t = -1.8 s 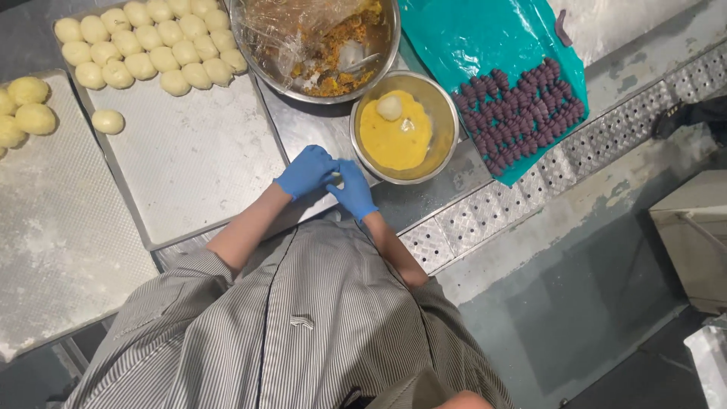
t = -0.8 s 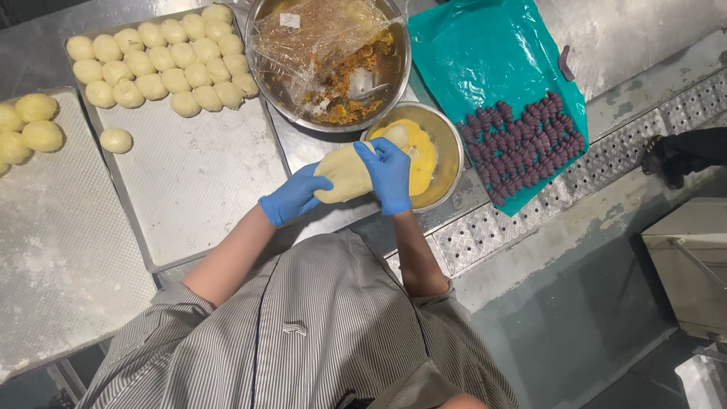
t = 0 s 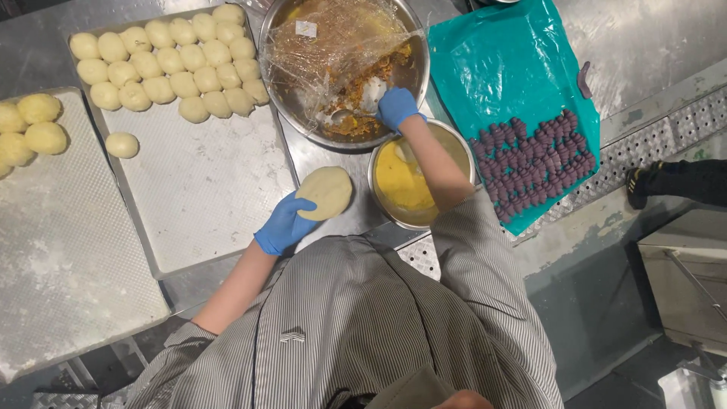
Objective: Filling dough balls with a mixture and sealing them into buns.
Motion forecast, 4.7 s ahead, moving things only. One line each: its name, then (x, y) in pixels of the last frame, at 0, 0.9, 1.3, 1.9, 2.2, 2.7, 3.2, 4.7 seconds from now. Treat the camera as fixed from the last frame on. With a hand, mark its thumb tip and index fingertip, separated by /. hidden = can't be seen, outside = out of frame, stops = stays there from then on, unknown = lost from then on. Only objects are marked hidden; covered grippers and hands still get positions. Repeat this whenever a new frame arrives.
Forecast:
pale dough piece: (325, 192) (315, 189) (314, 183) (318, 157) stops
metal spoon: (357, 112) hidden hidden (377, 99) (375, 92) (365, 119) (380, 108) (382, 129)
left hand: (311, 207)/(329, 178) (299, 204)/(316, 182) (302, 193)/(317, 168) (308, 166)/(322, 140) stops
right hand: (381, 109)/(390, 108) (402, 56)/(404, 59) (402, 65)/(402, 67) (396, 108)/(397, 110) (389, 102)/(392, 104) (381, 127)/(383, 130) (392, 114)/(393, 114) (398, 126)/(395, 124)

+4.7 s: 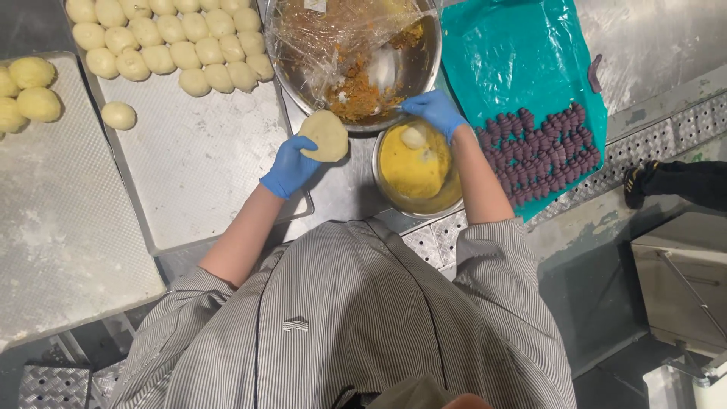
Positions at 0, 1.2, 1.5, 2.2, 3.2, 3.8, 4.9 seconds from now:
pale dough piece: (324, 136) (285, 129) (293, 130) (335, 105) (265, 119) (271, 122) (359, 142)
metal spoon: (390, 109) (359, 87) (356, 105) (367, 95) (355, 92) (370, 82) (415, 109)
left hand: (312, 147)/(329, 119) (278, 134)/(285, 107) (282, 132)/(292, 111) (318, 104)/(337, 88) (251, 121)/(262, 99) (259, 126)/(267, 103) (352, 149)/(359, 110)
right hand: (405, 108)/(402, 106) (365, 91)/(365, 88) (369, 105)/(366, 104) (388, 115)/(384, 104) (364, 94)/(358, 88) (390, 83)/(382, 76) (395, 161)/(399, 148)

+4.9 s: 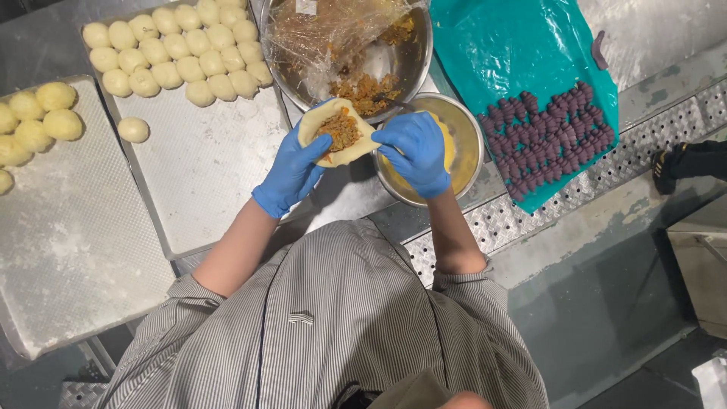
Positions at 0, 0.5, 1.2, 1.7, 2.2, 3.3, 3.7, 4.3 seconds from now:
pale dough piece: (337, 132) (399, 152) (415, 178) (408, 192) (413, 187) (420, 184) (431, 179) (428, 188)
left hand: (328, 137)/(335, 102) (396, 154)/(404, 125) (422, 180)/(432, 143) (412, 189)/(420, 163) (410, 188)/(416, 177) (418, 192)/(420, 174) (427, 184)/(439, 160) (440, 165)/(452, 165)
right hand: (376, 148)/(377, 134) (425, 161)/(421, 141) (435, 184)/(433, 171) (426, 195)/(425, 184) (424, 195)/(420, 182) (429, 187)/(431, 170) (435, 186)/(442, 178) (433, 187)/(442, 171)

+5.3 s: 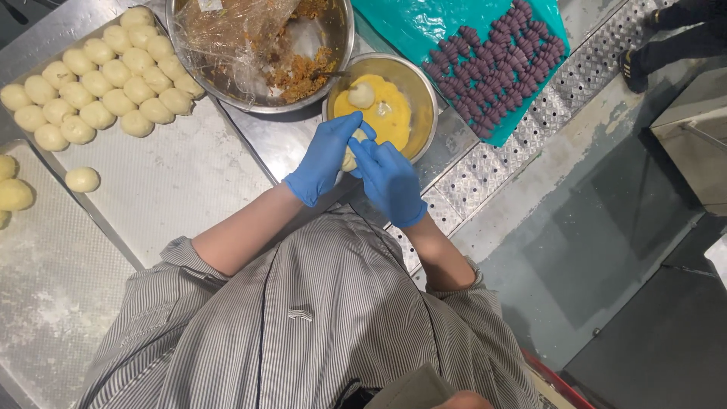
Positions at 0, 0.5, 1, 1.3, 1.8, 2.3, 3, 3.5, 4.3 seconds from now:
pale dough piece: (352, 153) (357, 141) (355, 116) (358, 117) (369, 127) (374, 138) (344, 148) (346, 146) (330, 112)
pale dough piece: (136, 123) (136, 123) (136, 123) (136, 123) (136, 123) (136, 123) (136, 123) (136, 123) (142, 173)
left hand: (356, 116)/(368, 133) (352, 113)/(378, 111) (333, 96)/(350, 87) (328, 94)/(357, 83) (360, 112)/(368, 93) (346, 111)/(366, 60) (328, 111)/(371, 83) (288, 113)/(330, 101) (137, 157)/(149, 158)
right hand: (362, 169)/(353, 143) (367, 151)/(361, 125) (371, 155)/(371, 117) (371, 160)/(384, 119) (374, 153)/(377, 146) (397, 138)/(396, 101) (352, 140)/(353, 98) (362, 130)/(337, 114) (360, 122)/(361, 106)

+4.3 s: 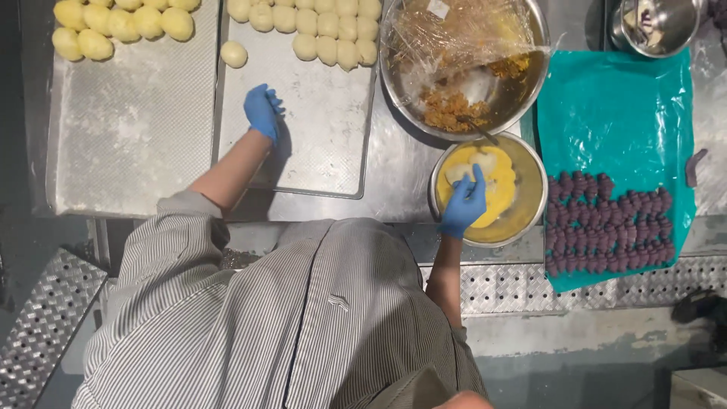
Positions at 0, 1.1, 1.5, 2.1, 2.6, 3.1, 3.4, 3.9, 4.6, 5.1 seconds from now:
pale dough piece: (270, 105) (387, 169) (396, 164) (392, 176) (395, 173) (403, 162) (406, 154) (398, 166) (382, 168) (392, 147)
left hand: (264, 84)/(272, 91) (379, 168)/(385, 158) (376, 192)/(396, 169) (363, 190)/(390, 157) (375, 185)/(397, 152) (364, 188)/(384, 158) (358, 183)/(380, 158) (375, 171)/(391, 149) (361, 174)/(372, 138) (357, 173)/(367, 144)
right hand: (465, 180)/(475, 168) (389, 182)/(403, 169) (376, 195)/(394, 173) (387, 188)/(397, 161) (386, 175)/(396, 150) (375, 185)/(388, 156) (377, 194)/(386, 161) (378, 179)/(393, 155) (367, 177)/(387, 155) (364, 178)/(375, 153)

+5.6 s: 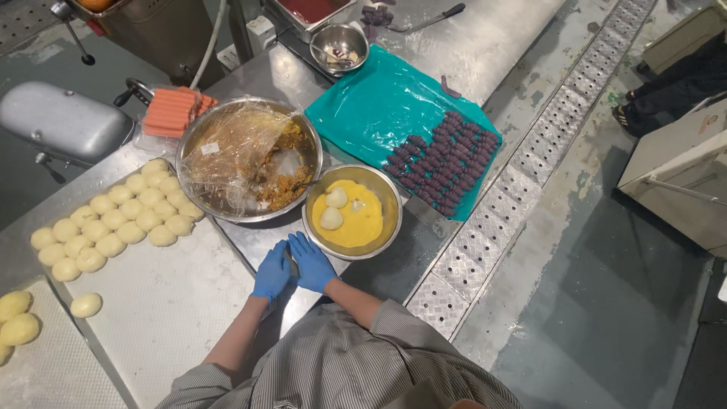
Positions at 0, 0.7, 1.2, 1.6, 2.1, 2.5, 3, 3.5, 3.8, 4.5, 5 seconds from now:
pale dough piece: (292, 261) (302, 259) (305, 282) (314, 236) (324, 226) (295, 267) (278, 274) (279, 273) (278, 271) (293, 220) (275, 239)
metal spoon: (308, 184) (308, 184) (308, 184) (308, 184) (308, 184) (303, 188) (301, 175) (288, 187) (290, 189) (262, 190) (315, 166)
left hand: (287, 259)/(284, 239) (296, 246)/(294, 245) (302, 285)/(297, 280) (288, 227)/(321, 213) (321, 243)/(331, 215) (284, 280)/(292, 254) (263, 290)/(278, 265) (260, 286)/(278, 264) (261, 282)/(276, 261) (267, 213)/(297, 199) (251, 235)/(275, 222)
right hand: (294, 272)/(289, 241) (297, 273)/(299, 236) (305, 292)/(307, 281) (307, 270)/(313, 242) (330, 211)/(337, 217) (320, 170)/(323, 161) (330, 176)/(331, 180) (319, 185)/(317, 186) (313, 190)/(312, 188) (315, 194)/(316, 193) (343, 161)/(343, 161)

